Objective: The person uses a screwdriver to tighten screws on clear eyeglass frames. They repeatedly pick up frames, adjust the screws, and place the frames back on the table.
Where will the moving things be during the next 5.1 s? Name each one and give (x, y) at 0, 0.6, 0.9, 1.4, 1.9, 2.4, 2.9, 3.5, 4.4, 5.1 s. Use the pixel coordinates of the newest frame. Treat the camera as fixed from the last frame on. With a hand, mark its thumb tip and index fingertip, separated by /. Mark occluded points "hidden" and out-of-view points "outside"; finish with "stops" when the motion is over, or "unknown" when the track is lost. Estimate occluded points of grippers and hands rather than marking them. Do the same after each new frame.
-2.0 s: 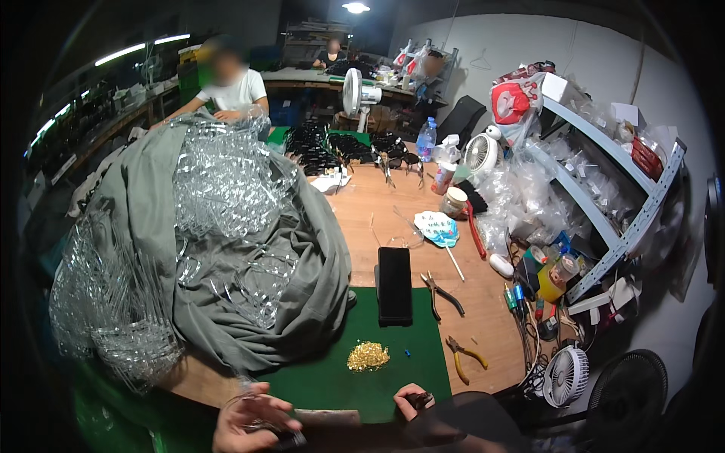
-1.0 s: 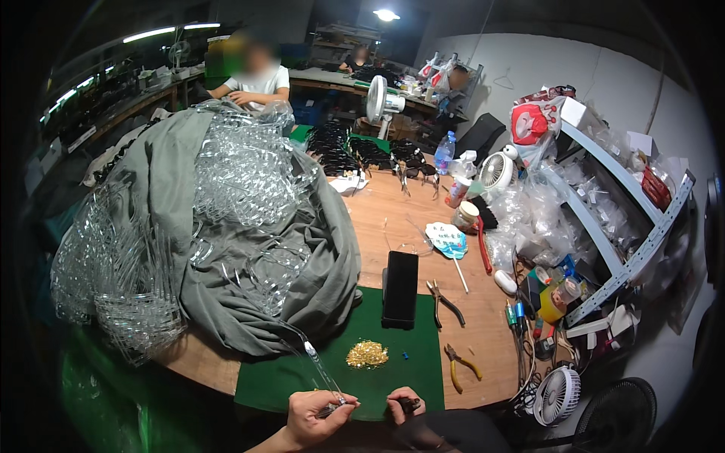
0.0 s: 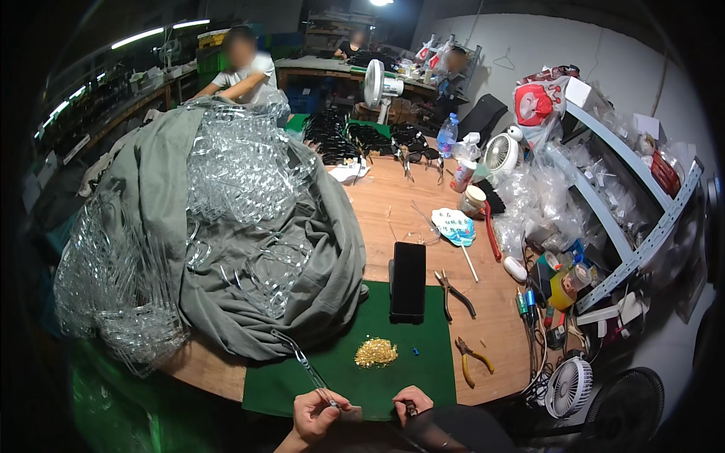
clear eyeglass frame: (316, 379) (321, 383) (325, 384) (327, 393) (338, 390) (343, 391) (337, 399) stops
dark brown flat-jaw pliers: (410, 409) (417, 408) (414, 407) (401, 393) (412, 375) (393, 370) (408, 411) (416, 412) (405, 418) (406, 419)
left hand: (340, 409)/(343, 402) (351, 410)/(352, 405) (355, 413)/(356, 403) (357, 429)/(343, 397) (374, 431)/(353, 398) (381, 431)/(360, 397) (378, 429)/(360, 397) (383, 432)/(365, 398) (380, 437)/(360, 402) (381, 439)/(361, 402)
right hand: (395, 399)/(397, 398) (399, 395)/(399, 396) (397, 397)/(398, 398) (409, 395)/(398, 382) (413, 382)/(407, 368) (390, 375)/(398, 369) (369, 416)/(370, 410) (375, 425)/(374, 414) (366, 427)/(369, 417) (368, 429)/(369, 419)

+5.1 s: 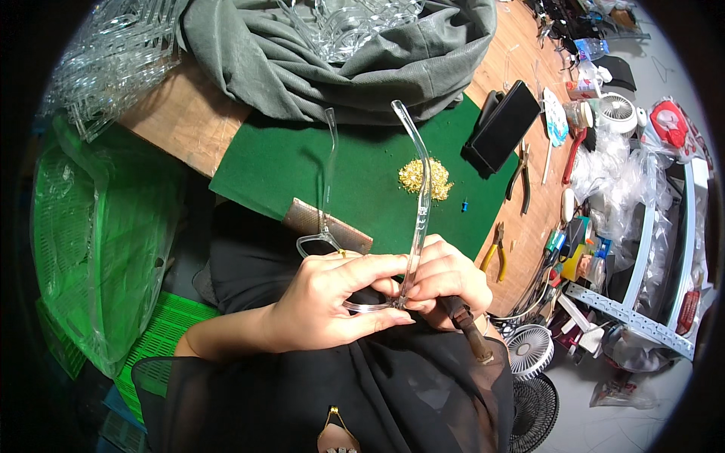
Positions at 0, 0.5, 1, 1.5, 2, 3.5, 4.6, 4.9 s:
clear eyeglass frame: (368, 238) (369, 241) (367, 245) (375, 235) (374, 223) (385, 235) stops
dark brown flat-jaw pliers: (467, 324) (426, 294) (407, 305) (422, 287) (405, 236) (486, 306) (482, 318) (473, 331)
left hand: (402, 323)/(410, 256) (390, 321)/(406, 266) (383, 321)/(400, 272) (389, 308)/(409, 250) (389, 306)/(394, 244) (419, 310)/(427, 250) (411, 318)/(422, 259) (409, 319)/(420, 258)
right hand: (403, 308)/(411, 291) (423, 299)/(418, 275) (409, 311)/(414, 292) (408, 310)/(410, 296) (413, 249)/(422, 204) (424, 293)/(435, 280) (414, 303)/(429, 289) (410, 303)/(425, 290)

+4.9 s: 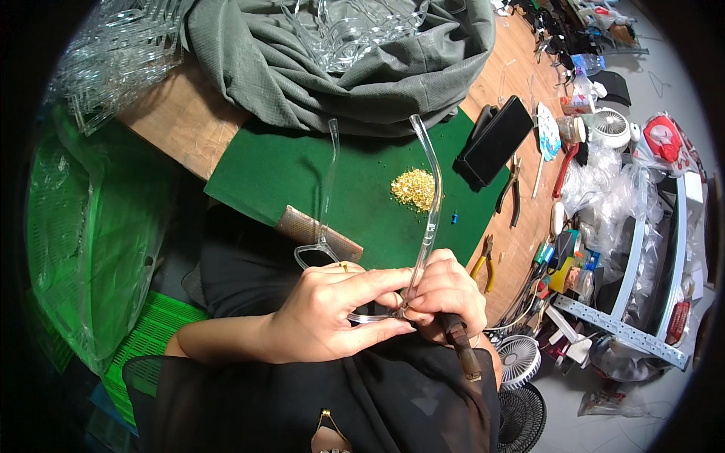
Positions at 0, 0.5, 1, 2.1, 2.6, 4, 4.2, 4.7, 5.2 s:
clear eyeglass frame: (372, 246) (373, 248) (370, 248) (383, 237) (397, 222) (236, 149) stops
clear eyeglass frame: hidden hidden hidden hidden hidden outside (361, 55) (362, 235) (349, 239)
dark brown flat-jaw pliers: (460, 340) (466, 335) (434, 305) (421, 290) (431, 249) (435, 276) (405, 275) (448, 227) (420, 222)
left hand: (397, 327)/(409, 268) (398, 330)/(410, 271) (385, 331)/(404, 279) (376, 313)/(400, 259) (362, 294)/(386, 238) outside (370, 108)/(336, 5) (384, 342)/(394, 266) (385, 316)/(386, 225)
right hand: (399, 311)/(413, 299) (398, 315)/(415, 302) (418, 303)/(420, 280) (399, 315)/(404, 295) (407, 253)/(412, 253) (411, 265)/(416, 265) (405, 278)/(404, 263) (439, 237)/(447, 221) (415, 231)/(423, 223)

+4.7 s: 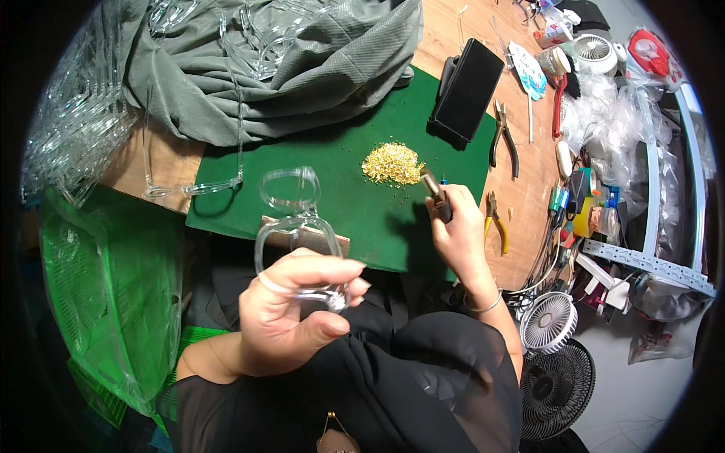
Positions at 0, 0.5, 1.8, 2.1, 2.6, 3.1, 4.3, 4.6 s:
clear eyeglass frame: (299, 232) (310, 237) (332, 251) (333, 254) (325, 250) (328, 244) (293, 241) (291, 216)
dark brown flat-jaw pliers: (437, 196) (410, 198) (455, 301) (456, 302) (408, 291) (394, 297) (446, 244) (455, 241)
left hand: (345, 339)/(346, 256) (366, 308)/(344, 213) (382, 335)/(382, 240) (382, 339)/(386, 243) (365, 326)/(375, 245) (362, 319)/(375, 254) (330, 289)/(330, 245) (335, 273)/(328, 241)
right hand: (431, 209)/(434, 190) (406, 208)/(413, 198) (379, 307)/(387, 288) (382, 312)/(391, 290) (408, 298)/(395, 273) (404, 306)/(408, 287) (431, 266)/(413, 263) (430, 241)/(432, 235)

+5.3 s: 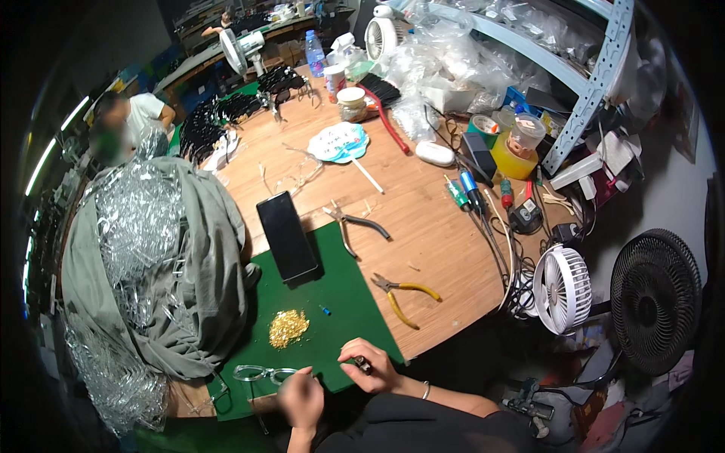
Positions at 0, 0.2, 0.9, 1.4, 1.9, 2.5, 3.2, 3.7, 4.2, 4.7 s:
clear eyeglass frame: (268, 375) (259, 382) (256, 383) (265, 382) (288, 381) (292, 377) (285, 377) (290, 379) (282, 376) (241, 415)
dark brown flat-jaw pliers: (361, 364) (356, 375) (355, 382) (359, 370) (358, 366) (358, 363) (367, 355) (363, 358) (362, 359) (368, 349)
left hand: (312, 379)/(308, 370) (304, 378)/(298, 368) (307, 372)/(296, 359) (317, 375)/(305, 359) (333, 366)/(337, 372) (337, 379)/(330, 367) (334, 380)/(328, 369) (337, 382)/(331, 373) (333, 384)/(331, 372) (278, 420)/(251, 393)
right hand: (344, 365)/(344, 357) (342, 372)/(341, 360) (344, 376)/(343, 366) (341, 364)/(341, 357) (343, 359)/(342, 357) (348, 354)/(344, 353) (352, 351)/(351, 348) stops

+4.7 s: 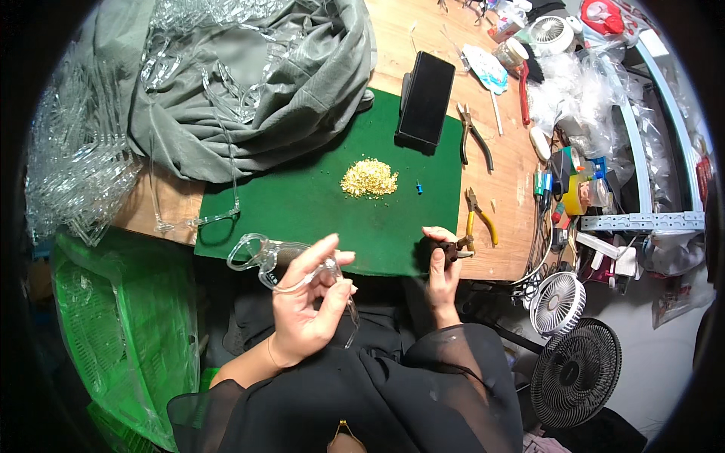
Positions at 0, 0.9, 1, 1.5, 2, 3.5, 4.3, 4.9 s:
clear eyeglass frame: (283, 262) (306, 231) (302, 229) (312, 226) (314, 230) (315, 241) (319, 244) (323, 245)
dark brown flat-jaw pliers: (452, 250) (404, 204) (412, 195) (395, 206) (417, 231) (428, 254) (402, 278) (393, 280)
left hand: (346, 288)/(327, 236) (363, 282)/(334, 214) (358, 284)/(330, 212) (371, 282)/(349, 211) (373, 275)/(350, 207) (375, 294)/(363, 240) (367, 293)/(363, 231) (370, 289)/(362, 231)
right hand: (435, 249)/(431, 235) (401, 210)/(404, 205) (402, 206)/(408, 204) (390, 212)/(400, 206) (367, 246)/(371, 237) (365, 271)/(372, 252) (386, 297)/(392, 285) (383, 294)/(405, 283)

